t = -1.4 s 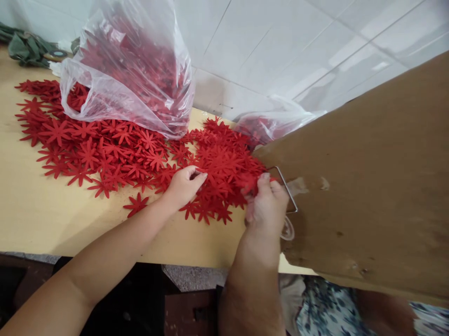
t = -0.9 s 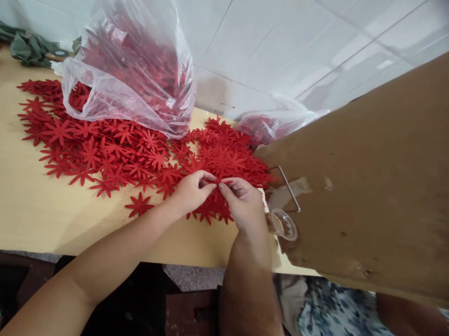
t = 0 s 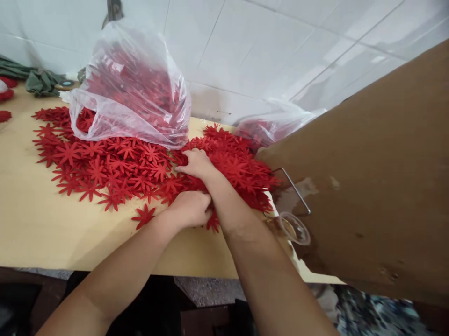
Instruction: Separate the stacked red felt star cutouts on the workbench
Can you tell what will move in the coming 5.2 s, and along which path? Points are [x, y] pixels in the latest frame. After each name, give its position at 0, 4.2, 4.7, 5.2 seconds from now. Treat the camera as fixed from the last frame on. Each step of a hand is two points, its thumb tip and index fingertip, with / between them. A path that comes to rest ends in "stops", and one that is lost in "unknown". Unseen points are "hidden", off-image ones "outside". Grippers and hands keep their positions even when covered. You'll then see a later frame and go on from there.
left hand: [210, 210]/[211, 207] [253, 204]/[223, 170] [277, 227]/[249, 181] [251, 206]/[226, 171]
right hand: [175, 168]/[182, 155] [268, 209]/[234, 173] [271, 212]/[242, 175] unknown

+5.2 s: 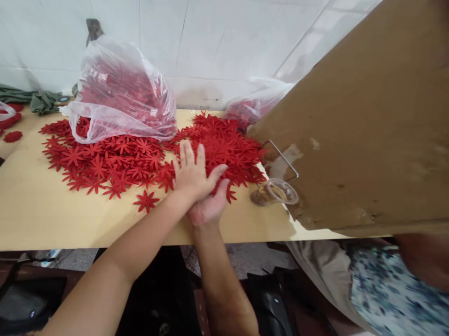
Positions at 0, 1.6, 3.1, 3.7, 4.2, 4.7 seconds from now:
left hand: [232, 173]/[210, 150] [194, 172]/[198, 174] [189, 167]/[192, 168] [188, 168]/[192, 170] [192, 172]/[196, 172] [192, 171]/[196, 170]

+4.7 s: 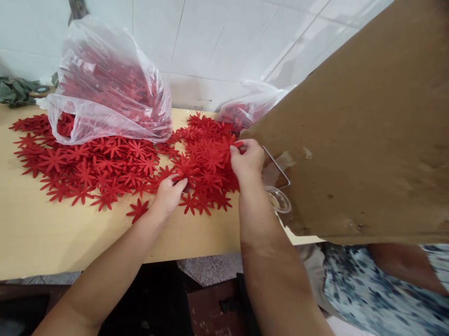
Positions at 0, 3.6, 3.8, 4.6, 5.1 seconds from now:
right hand: [232, 148]/[232, 145] [241, 128]/[234, 143] [240, 127]/[229, 140] [226, 143]/[233, 140] [216, 143]/[218, 139]

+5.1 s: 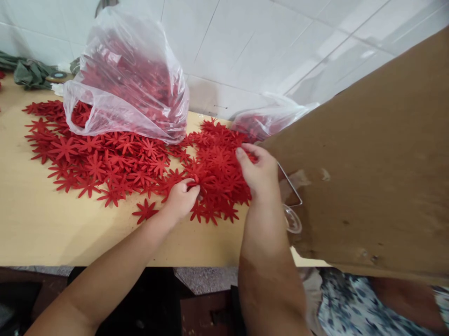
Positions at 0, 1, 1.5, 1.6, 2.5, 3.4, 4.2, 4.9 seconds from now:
stack of red felt star cutouts: [198, 178] [211, 178] [199, 177] [202, 178] [207, 187] [209, 186] [204, 185] [202, 181]
left hand: [199, 187]/[206, 184] [210, 185]/[214, 183] [199, 179]/[210, 186] [202, 180]/[212, 189] [209, 197]/[216, 197] [209, 190]/[212, 189] [222, 196]/[214, 186] [204, 188]/[204, 188]
right hand: [235, 151]/[236, 148] [220, 172]/[216, 179] [276, 196]/[275, 197] [277, 203]/[281, 208] [212, 182]/[208, 184] [234, 173]/[228, 184] [214, 178]/[211, 187] [231, 169]/[225, 182]

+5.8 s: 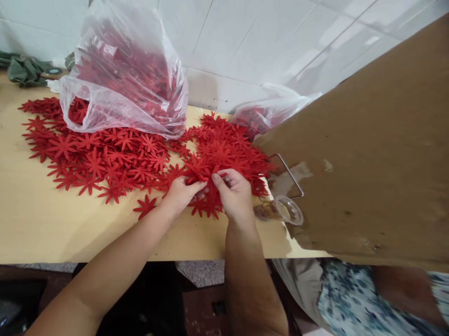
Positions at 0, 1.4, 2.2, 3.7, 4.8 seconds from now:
stack of red felt star cutouts: [205, 175] [198, 178] [197, 175] [207, 183] [280, 240]
red felt star cutout: hidden [237, 171] [251, 155] hidden hidden
left hand: [209, 182]/[207, 182] [204, 184]/[201, 178] [202, 184]/[201, 178] [203, 184]/[204, 193] [295, 221]/[286, 212]
right hand: [212, 174]/[213, 177] [233, 163]/[233, 168] [242, 155]/[237, 164] [201, 183]/[203, 179] [286, 238]/[280, 241]

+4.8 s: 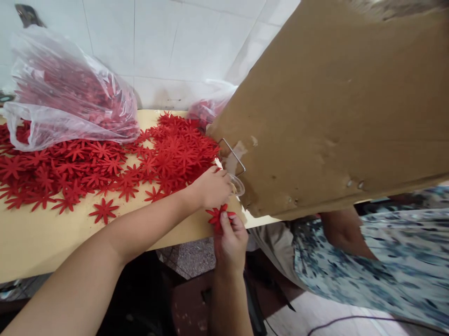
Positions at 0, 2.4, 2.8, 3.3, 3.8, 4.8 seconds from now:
stack of red felt star cutouts: [220, 216] [214, 212] [182, 189] [168, 188] [167, 189] [160, 186]
red felt star cutout: hidden hidden hidden hidden [191, 175] [192, 163]
left hand: [231, 196]/[227, 191] [235, 193]/[227, 178] [186, 193]/[186, 191] [162, 185]/[161, 189] [162, 184]/[157, 193] [163, 184]/[159, 184]
right hand: [222, 212]/[221, 217] [213, 201]/[210, 205] [187, 186]/[183, 195] [176, 183]/[176, 188] [192, 174]/[184, 182] [188, 163]/[194, 164]

